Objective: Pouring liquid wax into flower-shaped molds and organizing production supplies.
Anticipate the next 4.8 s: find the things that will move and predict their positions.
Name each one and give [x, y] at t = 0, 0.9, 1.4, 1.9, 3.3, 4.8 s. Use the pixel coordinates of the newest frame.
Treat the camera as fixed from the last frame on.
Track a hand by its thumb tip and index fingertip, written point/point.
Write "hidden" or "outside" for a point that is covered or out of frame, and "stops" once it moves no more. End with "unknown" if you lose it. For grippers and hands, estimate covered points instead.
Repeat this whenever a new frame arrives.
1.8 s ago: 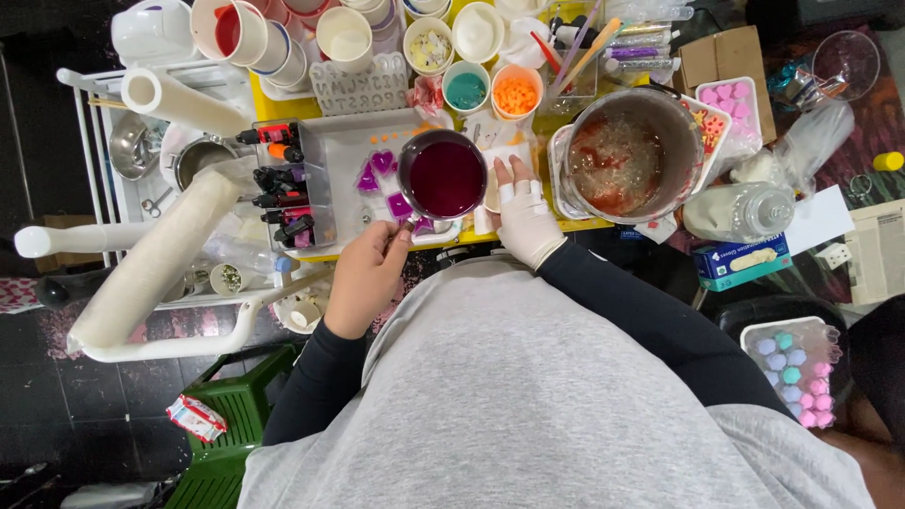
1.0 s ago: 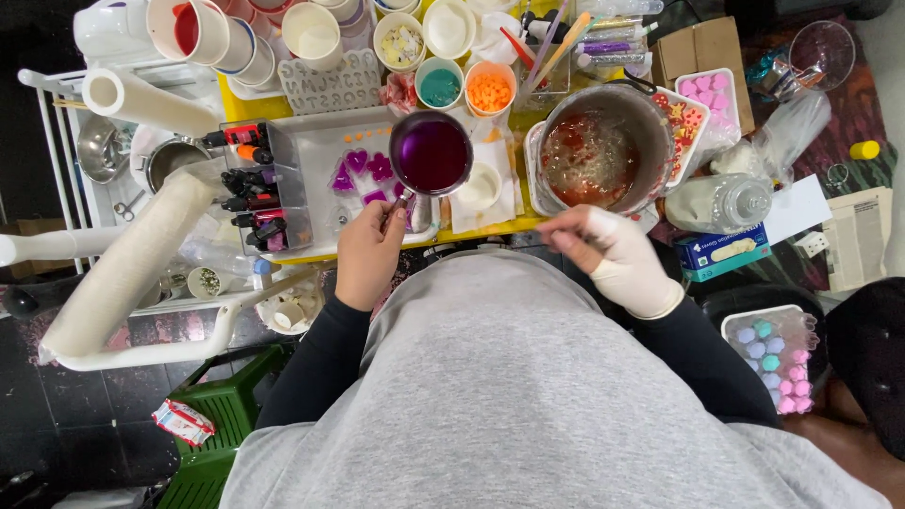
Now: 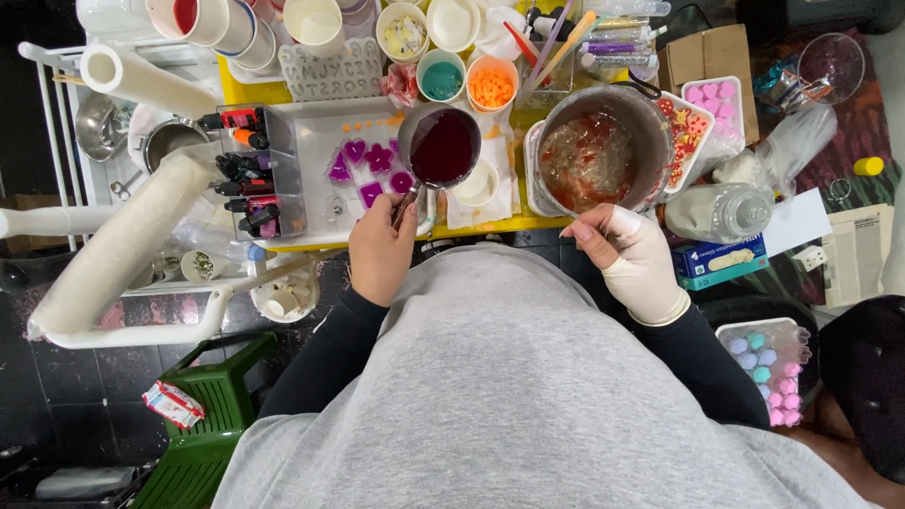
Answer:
small steel saucepan with wooden handle: [440, 146] [444, 144] [456, 147] [465, 159] [467, 175] [426, 143]
left hand: [414, 207]/[405, 203] [417, 211]/[406, 204] [419, 218]/[408, 207] [416, 222]/[409, 204] [404, 228]/[408, 206] [396, 208]/[389, 205]

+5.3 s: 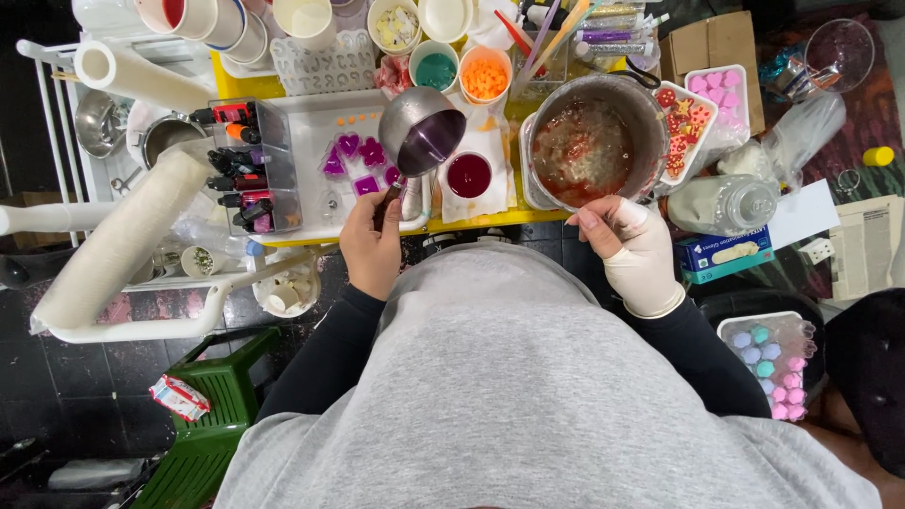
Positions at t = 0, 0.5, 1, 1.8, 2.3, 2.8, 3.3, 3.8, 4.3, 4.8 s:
small steel saucepan with wooden handle: [423, 131] [406, 128] [500, 120] [619, 145] [599, 149] stops
left hand: [398, 201]/[391, 197] [387, 200]/[382, 197] [422, 192]/[415, 186] [530, 169]/[519, 167] [517, 154]/[510, 159] [523, 139]/[513, 146] [528, 144]/[514, 134] [442, 176]/[440, 140] [478, 209]/[473, 162] [478, 207]/[469, 152]
right hand: [586, 216]/[575, 223] [585, 216]/[577, 222] [683, 209]/[675, 211] [760, 219]/[739, 221] [740, 211]/[724, 214] [726, 208]/[714, 211] [711, 207]/[703, 206] [703, 199]/[694, 199] [706, 196]/[696, 198] [700, 189]/[694, 189]

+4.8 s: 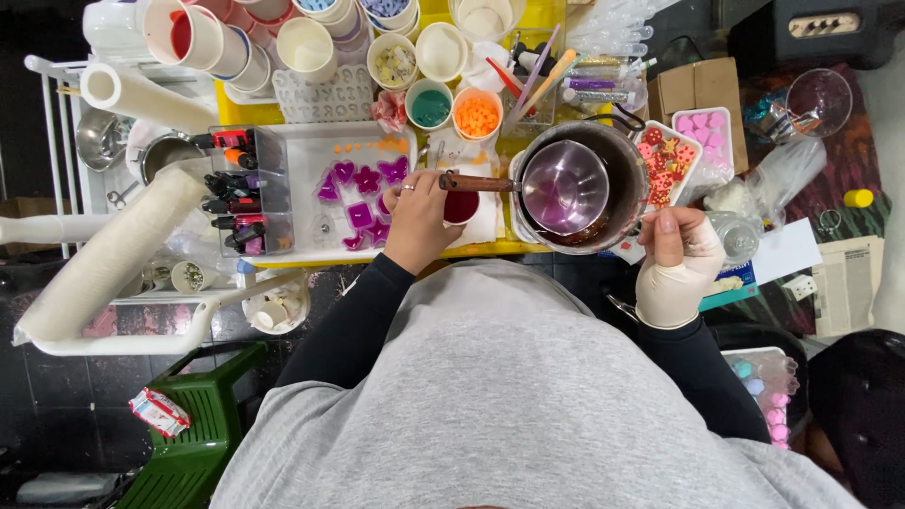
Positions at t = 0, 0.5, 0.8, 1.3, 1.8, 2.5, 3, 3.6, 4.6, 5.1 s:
white paper cup: [460, 204] [414, 124] [422, 90] [436, 87] [444, 86] [283, 289] stops
large clear lidded jar of white wax: [730, 238] [730, 238] [730, 238] [730, 238] [730, 238] [730, 238] [730, 238] [730, 238] [529, 196] [533, 208]
left hand: [459, 229]/[450, 177] [429, 151]/[411, 96] [436, 126]/[417, 66] [444, 132]/[431, 72] [445, 142]/[435, 69] [438, 195]/[426, 182] [530, 276]/[536, 271] [519, 276]/[524, 267] [426, 281]/[428, 270] [425, 282]/[427, 272]
right hand: [663, 220]/[658, 219] [663, 214]/[655, 216] [662, 220]/[658, 219] [664, 224]/[659, 224] [658, 220]/[649, 219] [650, 216]/[641, 217] [669, 235]/[661, 235] [576, 225]/[580, 224] [539, 219]/[519, 171] [536, 240]/[527, 190]

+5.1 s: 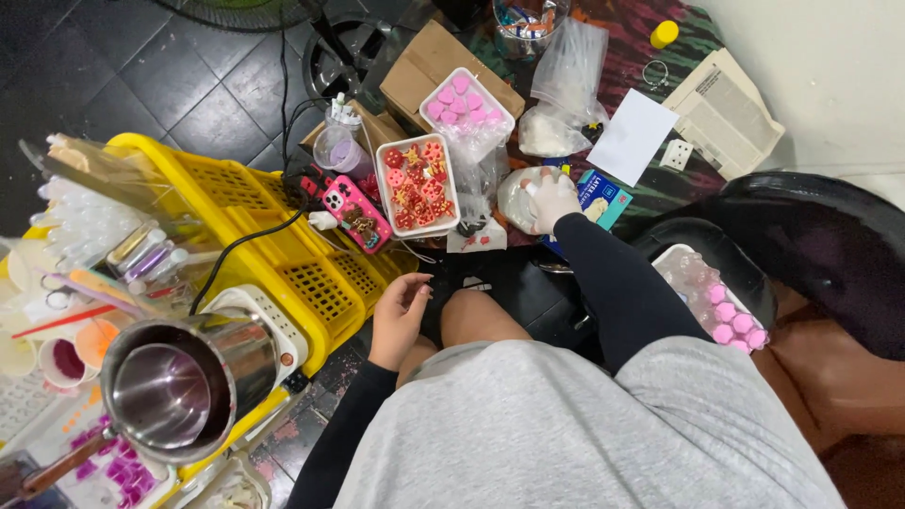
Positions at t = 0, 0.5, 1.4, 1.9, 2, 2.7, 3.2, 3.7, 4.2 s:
large clear lidded jar of white wax: [529, 201] [530, 229] [503, 335] [376, 385] [356, 389] [342, 392] [357, 374] [363, 380] [376, 390]
left hand: [426, 288]/[428, 278] [457, 258]/[454, 250] [426, 305]/[450, 307] [305, 323]/[346, 301] [289, 326]/[333, 300] [367, 281]/[353, 298] [367, 278]/[384, 277] [364, 283]/[375, 278] [378, 294]/[387, 299]
right hand: [537, 233]/[521, 183] [556, 273]/[517, 220] [562, 398]/[498, 310] [450, 428]/[367, 373] [432, 423]/[352, 369] [417, 435]/[344, 386] [404, 421]/[365, 341] [404, 358]/[411, 344] [440, 375]/[436, 379]

